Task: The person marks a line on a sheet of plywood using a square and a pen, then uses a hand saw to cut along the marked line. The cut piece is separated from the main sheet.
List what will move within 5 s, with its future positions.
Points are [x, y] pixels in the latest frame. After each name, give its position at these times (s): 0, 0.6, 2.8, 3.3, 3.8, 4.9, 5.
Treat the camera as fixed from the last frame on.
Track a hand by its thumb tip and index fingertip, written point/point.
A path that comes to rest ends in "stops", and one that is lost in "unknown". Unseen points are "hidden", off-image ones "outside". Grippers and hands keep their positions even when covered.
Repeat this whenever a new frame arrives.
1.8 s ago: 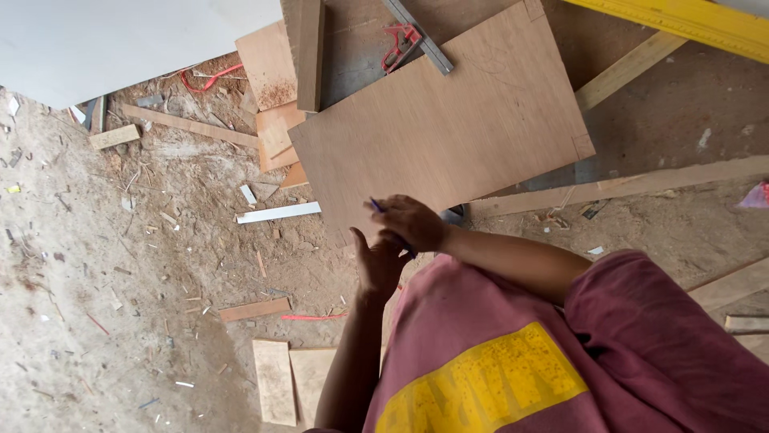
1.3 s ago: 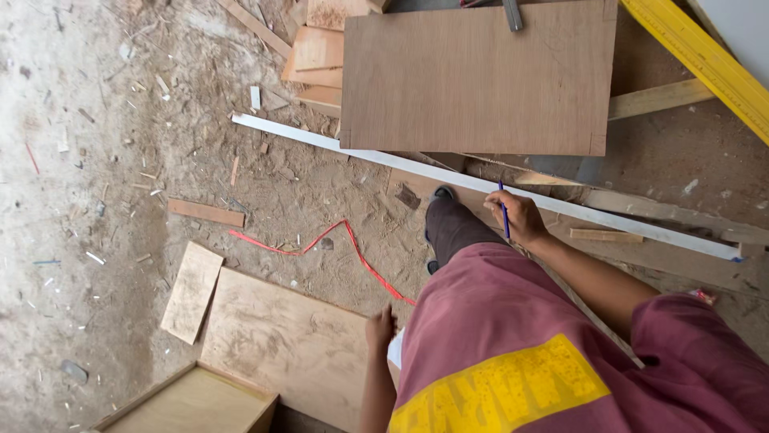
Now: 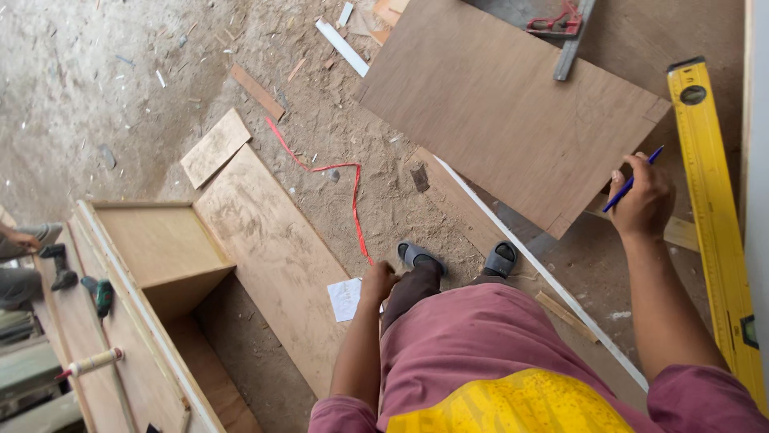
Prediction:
marked plywood sheet: [511, 111] [511, 111] [511, 111] [511, 111] [446, 95] [381, 88] [376, 88]
blue pen: [633, 179] [376, 234] hidden hidden hidden hidden hidden
left hand: [405, 275]/[394, 270] [363, 230]/[379, 228] [295, 219]/[301, 231] [284, 250]/[292, 273] [321, 191]/[323, 215] [316, 181]/[319, 204] [302, 190]/[309, 203]
right hand: [614, 170]/[627, 161] [378, 230]/[363, 218] [388, 86]/[396, 79] unknown

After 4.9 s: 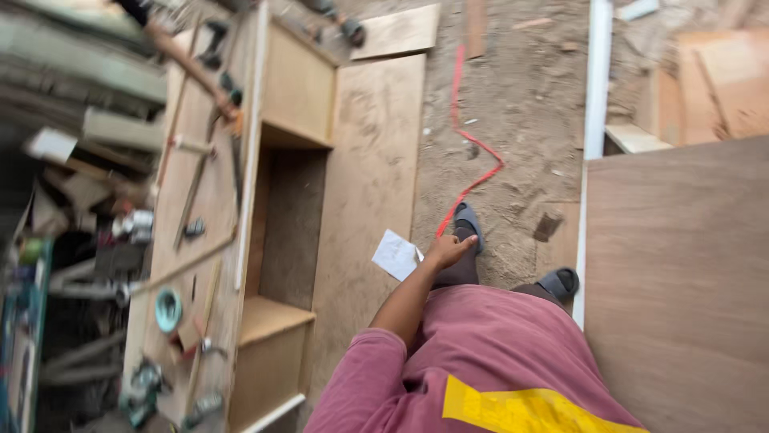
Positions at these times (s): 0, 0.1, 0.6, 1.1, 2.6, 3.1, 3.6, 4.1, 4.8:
marked plywood sheet: [660, 263] [655, 258] [497, 196] [267, 185] [238, 190] [253, 172] [246, 166] [242, 169] [234, 176]
left hand: [482, 239]/[463, 255] [464, 237]/[456, 246] [440, 197]/[456, 201] [189, 188]/[185, 197] [213, 190]/[213, 217] [220, 177]/[223, 209] [217, 172]/[222, 201] [215, 177]/[218, 207] [208, 179]/[213, 210]

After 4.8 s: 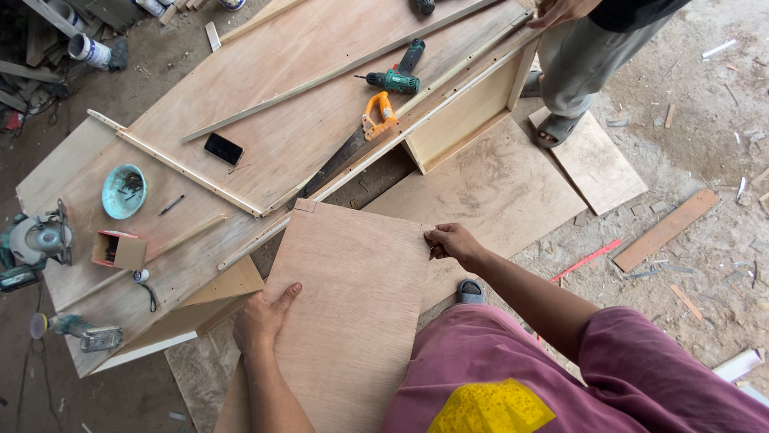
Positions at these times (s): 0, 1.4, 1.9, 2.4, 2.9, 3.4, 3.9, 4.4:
marked plywood sheet: [339, 315] [341, 334] [342, 333] [341, 333] [336, 332] [335, 331] [335, 333] [338, 371]
left hand: [306, 291]/[279, 315] [313, 290]/[288, 311] [311, 291]/[288, 313] [310, 292]/[285, 313] [306, 292]/[283, 315] [307, 292]/[283, 314] [301, 293]/[279, 316] [286, 340]/[282, 370]
right hand: [432, 234]/[432, 244] [439, 239]/[432, 246] [437, 244]/[433, 247] [435, 242]/[433, 246] [432, 242]/[426, 245] [432, 237]/[426, 244] [434, 243]/[425, 247] [492, 291]/[510, 291]

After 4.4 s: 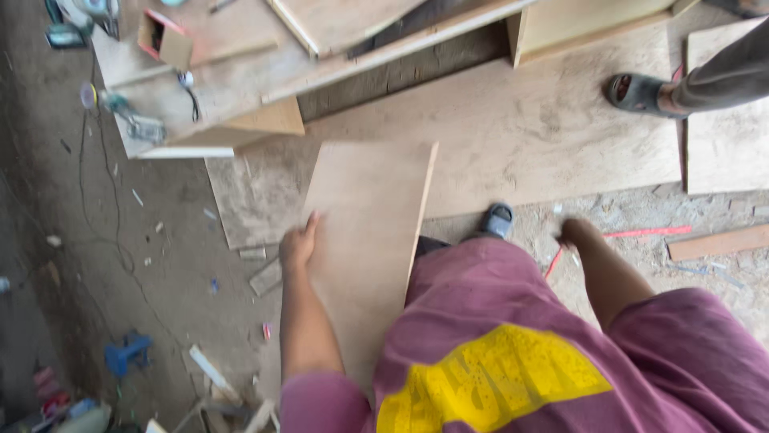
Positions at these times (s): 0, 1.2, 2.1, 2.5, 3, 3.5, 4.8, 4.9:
marked plywood sheet: [358, 259] [369, 263] [417, 234] outside outside outside outside outside
hand saw with orange handle: [406, 24] [406, 24] outside outside outside outside outside outside
left hand: [317, 214]/[306, 237] [336, 250]/[331, 282] [440, 210]/[416, 185] outside outside outside outside outside
right hand: [543, 246]/[561, 253] outside outside outside outside outside outside outside

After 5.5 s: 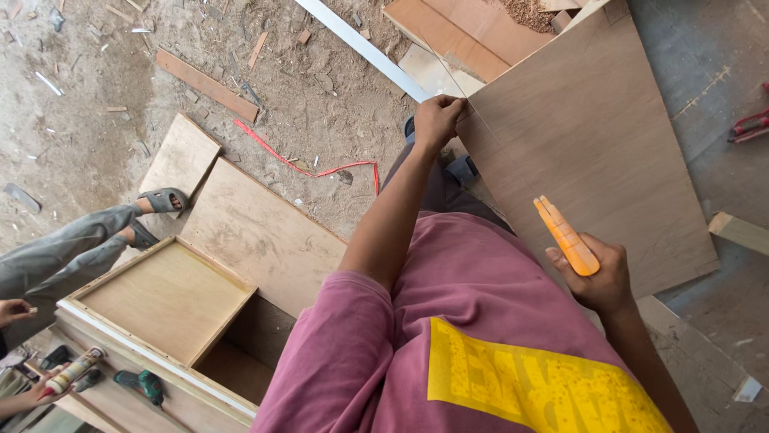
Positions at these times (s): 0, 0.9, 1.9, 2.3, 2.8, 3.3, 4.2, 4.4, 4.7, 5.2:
marked plywood sheet: [595, 162] [589, 154] [582, 146] [582, 150] [584, 148] [584, 147] [583, 150] stops
hand saw with orange handle: [525, 180] [520, 173] [521, 168] [517, 154] [510, 147] [513, 163] [515, 170] [509, 163] [505, 154] [506, 153]
right hand: [549, 249]/[564, 257] [547, 250]/[559, 260] [551, 246]/[559, 252] [548, 232]/[557, 237] [542, 222]/[552, 233] [544, 236]/[553, 248] [543, 247]/[552, 257] [540, 242]/[548, 250] [539, 235]/[550, 242] [542, 235]/[553, 247]

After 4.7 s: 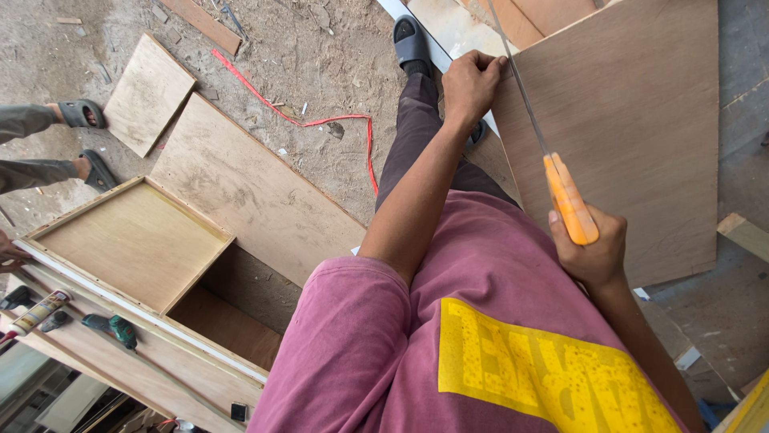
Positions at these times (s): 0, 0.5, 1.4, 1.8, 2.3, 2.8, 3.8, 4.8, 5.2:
marked plywood sheet: [615, 135] [617, 139] [618, 134] [618, 139] [617, 133] [616, 133] [633, 131] [636, 123] [640, 117]
hand saw with orange handle: [537, 130] [539, 129] [531, 98] [524, 82] [542, 123] [541, 116] [551, 124] [544, 91] [531, 64]
left hand: [502, 57]/[496, 66] [500, 64]/[497, 68] [498, 65]/[493, 68] [497, 68]/[491, 70] [500, 66]/[495, 68] [501, 68]/[495, 70] [496, 70]/[486, 77] [534, 97]/[491, 82] [534, 98]/[490, 81]
right hand: [560, 223]/[569, 232] [564, 225]/[573, 237] [556, 181]/[564, 190] [546, 162]/[551, 166] [562, 190]/[567, 188] [566, 180]/[561, 181] [573, 216]/[582, 215] [576, 172]/[584, 178] [557, 140]/[564, 138]

